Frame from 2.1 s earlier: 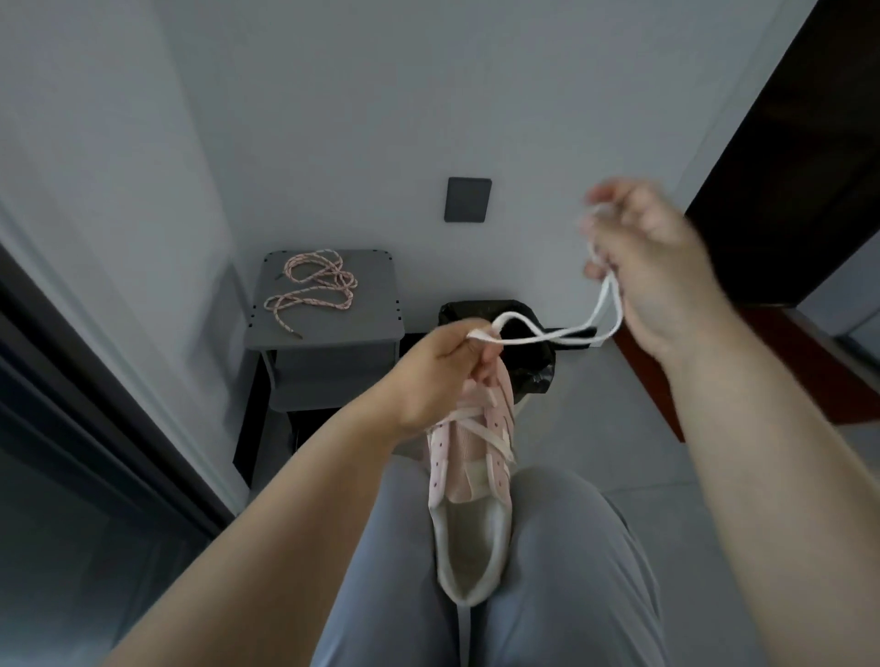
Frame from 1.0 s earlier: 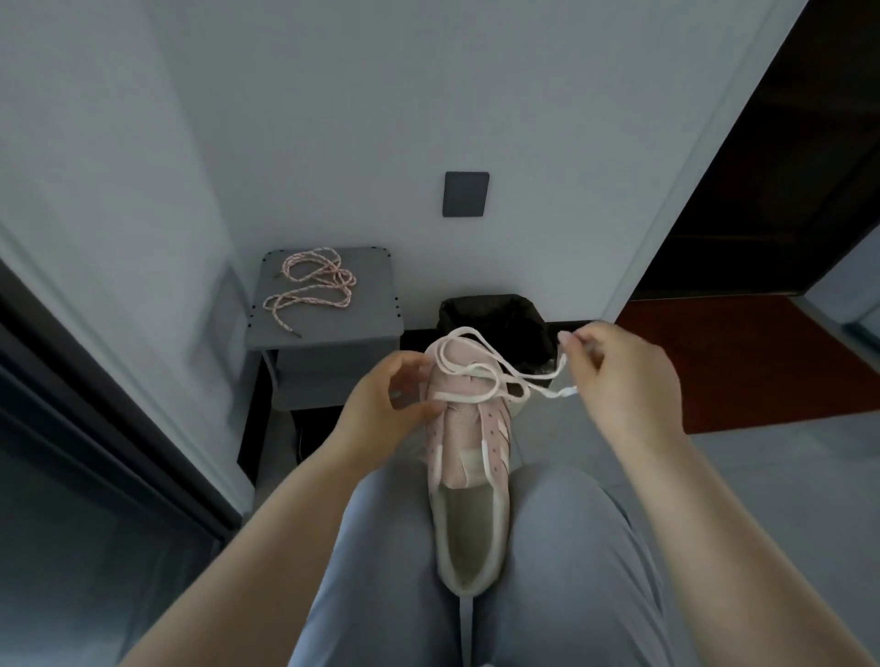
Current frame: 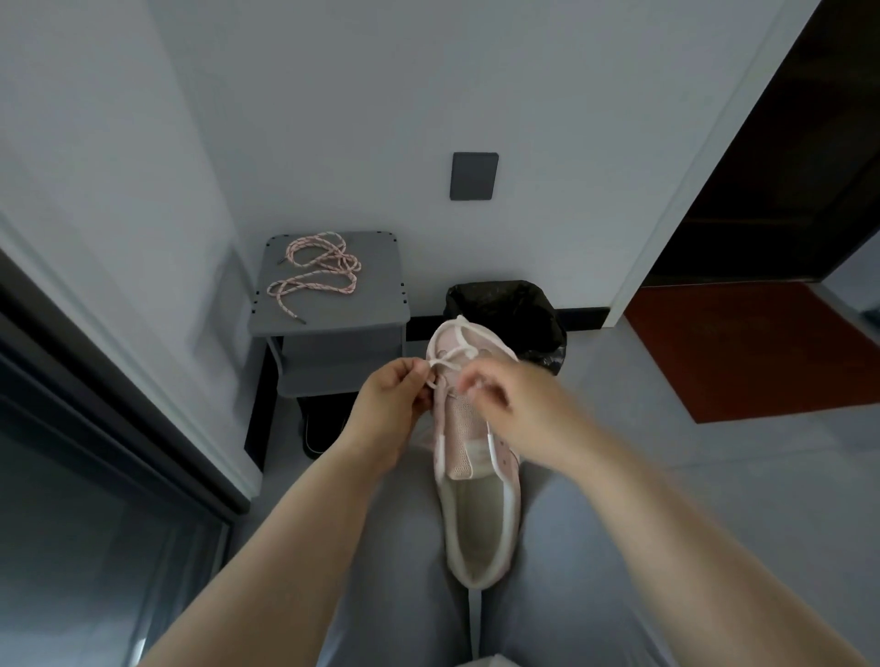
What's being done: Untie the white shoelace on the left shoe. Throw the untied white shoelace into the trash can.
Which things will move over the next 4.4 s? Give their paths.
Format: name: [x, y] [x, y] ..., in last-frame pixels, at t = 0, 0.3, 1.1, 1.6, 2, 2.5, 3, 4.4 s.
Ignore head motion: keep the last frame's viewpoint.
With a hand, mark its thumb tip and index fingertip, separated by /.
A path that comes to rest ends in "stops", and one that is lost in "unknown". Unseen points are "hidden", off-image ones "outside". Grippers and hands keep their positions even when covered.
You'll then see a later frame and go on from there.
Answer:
white shoelace: [459, 352] [460, 362] [473, 358] [476, 354] [472, 358] [503, 328] [574, 234] [485, 351]
left hand: [424, 365]/[439, 379] [444, 380]/[435, 379] [477, 358]/[477, 357] [469, 410]/[419, 343] [470, 412]/[412, 342] [450, 400]/[431, 354] [452, 386]/[453, 370] [479, 483]/[472, 459]
right hand: [466, 391]/[454, 390] [450, 394]/[451, 392] [468, 369]/[442, 348] [442, 392]/[490, 358] [477, 378]/[483, 372] [500, 314]/[505, 314] [600, 190]/[602, 159] [514, 343]/[507, 331]

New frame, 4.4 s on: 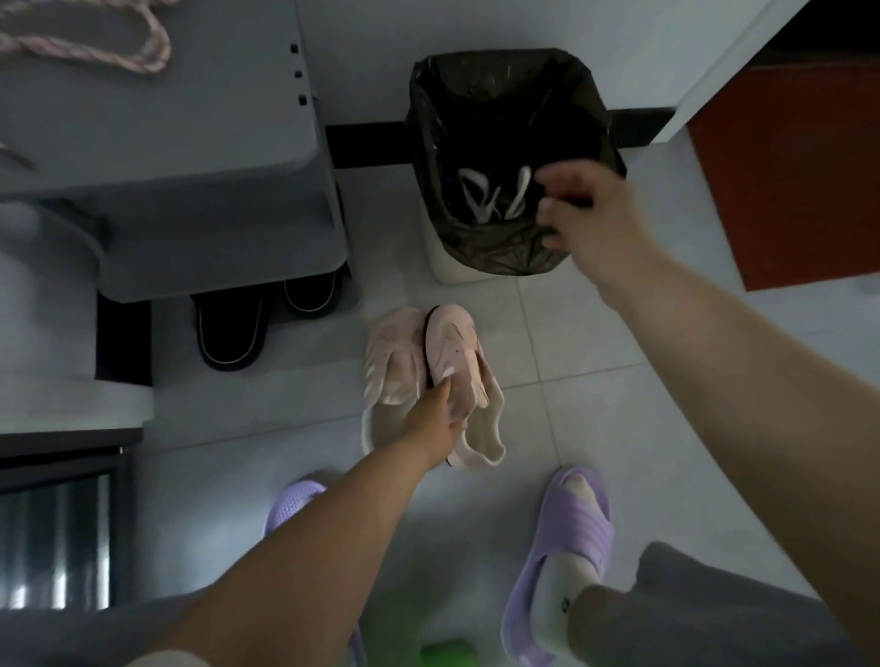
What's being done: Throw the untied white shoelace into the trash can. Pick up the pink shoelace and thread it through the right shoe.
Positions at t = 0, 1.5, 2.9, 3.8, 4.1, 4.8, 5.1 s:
pink sneaker: [463, 384] [453, 397] stops
pink sneaker: [392, 378] [385, 386] [385, 402] stops
pink patterned shoelace: [89, 49] [89, 49] [89, 49] [208, 174] [493, 249] [590, 432] [640, 399]
pink patterned shoelace: outside outside outside [38, 53] [391, 210] [337, 381] [413, 468]
left hand: [464, 413]/[453, 372] [403, 406]/[371, 368] [168, 131]/[98, 39] [396, 320]/[408, 319] [336, 447]/[343, 441] [168, 330]/[168, 350] [183, 314]/[185, 329]
right hand: [545, 200]/[535, 176] [473, 464]/[489, 438] [417, 470]/[412, 431] [448, 323]/[368, 354] [590, 301]/[545, 273] [726, 395]/[721, 347] [673, 403]/[666, 350]

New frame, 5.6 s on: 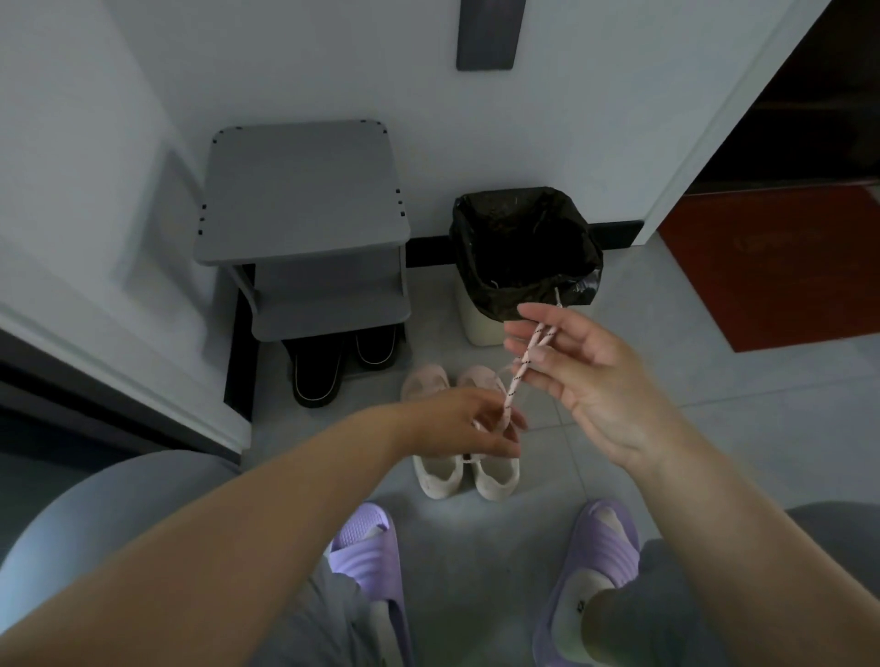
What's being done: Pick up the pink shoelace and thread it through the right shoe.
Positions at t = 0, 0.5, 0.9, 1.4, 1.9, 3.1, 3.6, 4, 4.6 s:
pink patterned shoelace: [524, 369] [536, 345] [588, 361] [749, 279] [584, 347] [523, 362] [509, 327] [487, 367] [521, 362]
pink patterned shoelace: [509, 406] [446, 354] [413, 347] [376, 394] [388, 372] stops
left hand: [516, 450]/[524, 431] [440, 354]/[453, 363] [397, 309]/[416, 334] [337, 320]/[340, 331] [452, 352]/[460, 314] [478, 364]/[478, 367] [506, 305]/[514, 305] [409, 360]/[413, 350] [478, 391]/[474, 378]
right hand: [529, 356]/[518, 313] [567, 350]/[575, 320] [606, 351]/[612, 343] [756, 230]/[744, 245] [586, 323]/[587, 352] [542, 360]/[530, 365] [484, 391]/[484, 405] [537, 396]/[536, 414] [531, 372]/[528, 370]

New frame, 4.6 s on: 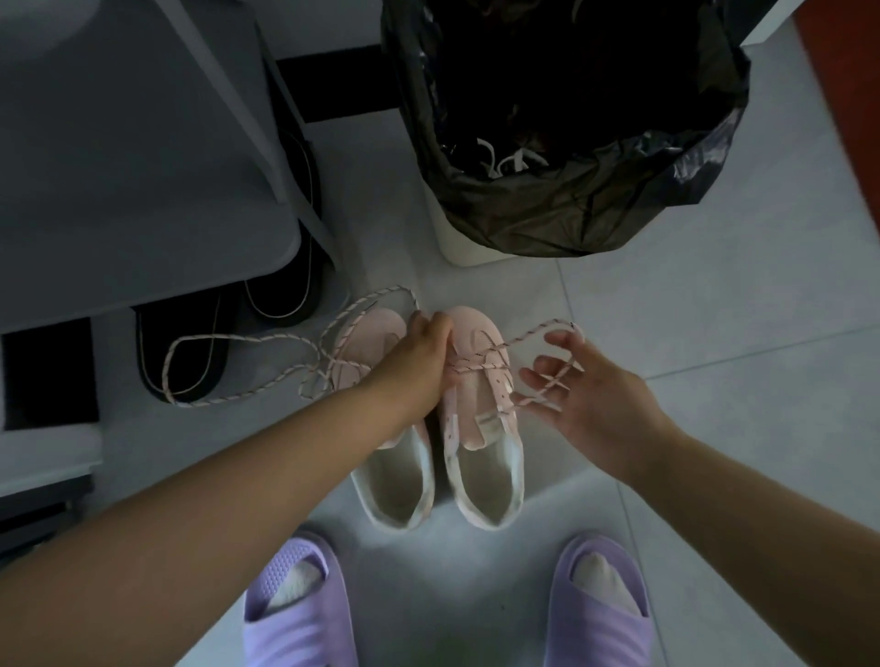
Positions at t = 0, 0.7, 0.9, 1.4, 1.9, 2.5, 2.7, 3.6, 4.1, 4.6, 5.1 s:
pink sneaker: [480, 417] [480, 417] [480, 417] [480, 417] [480, 417] [477, 414] [481, 410] [502, 424] hidden hidden hidden
pink patterned shoelace: [536, 331] [507, 292] [499, 284] [506, 292] [495, 290] [503, 283] [500, 278] [517, 298] hidden hidden hidden
left hand: [458, 366]/[450, 342] [436, 370]/[439, 363] [426, 362]/[431, 366] [429, 364]/[437, 360] [432, 365]/[437, 362] [464, 394]/[447, 363] [451, 392]/[448, 367] [473, 386]/[465, 379] unknown
right hand: [555, 342]/[549, 343] [521, 361]/[525, 353] [501, 345]/[488, 346] [511, 366]/[505, 370] [506, 356]/[502, 365] [485, 363]/[531, 307] [506, 383]/[505, 346] [524, 369]/[514, 364] unknown

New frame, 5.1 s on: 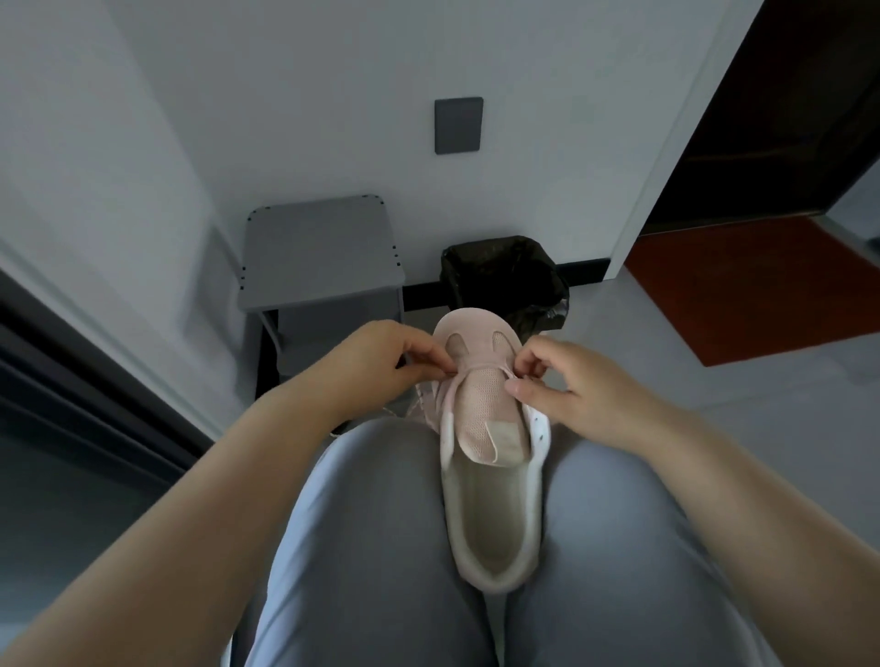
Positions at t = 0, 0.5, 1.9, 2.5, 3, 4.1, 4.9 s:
pink patterned shoelace: [484, 370] [531, 380] [456, 379] [486, 372] [460, 387] [471, 386] [456, 385]
left hand: [444, 371]/[461, 373] [448, 368]/[461, 365] [463, 383]/[455, 347] [461, 384]/[488, 374] [468, 396]/[456, 342] [472, 384]/[461, 351] [462, 390]/[443, 337]
right hand: [505, 384]/[517, 383] [517, 367]/[513, 360] [524, 379]/[524, 392] [511, 380]/[521, 392] [475, 391]/[489, 399] [468, 378]/[477, 382] [467, 386]/[469, 401]

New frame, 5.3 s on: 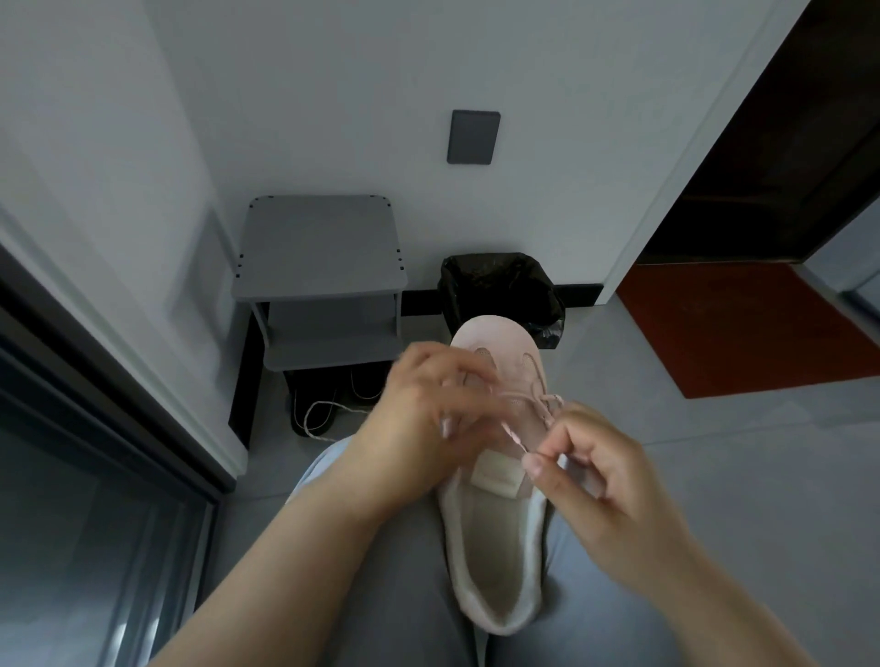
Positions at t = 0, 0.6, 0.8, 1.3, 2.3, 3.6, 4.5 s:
pink patterned shoelace: [529, 419] [543, 410] [533, 401] [530, 379] [525, 374] [568, 205] [610, 357]
left hand: [505, 419]/[521, 398] [498, 401]/[513, 395] [507, 390]/[518, 387] [525, 384]/[530, 374] [508, 376]/[520, 367] [558, 442]/[574, 438] [581, 417]/[597, 413]
right hand: [525, 456]/[547, 480] [555, 422]/[565, 369] [530, 460]/[527, 432] [534, 379]/[532, 376] [507, 383]/[547, 343] [501, 174]/[480, 148] [537, 345]/[530, 363]

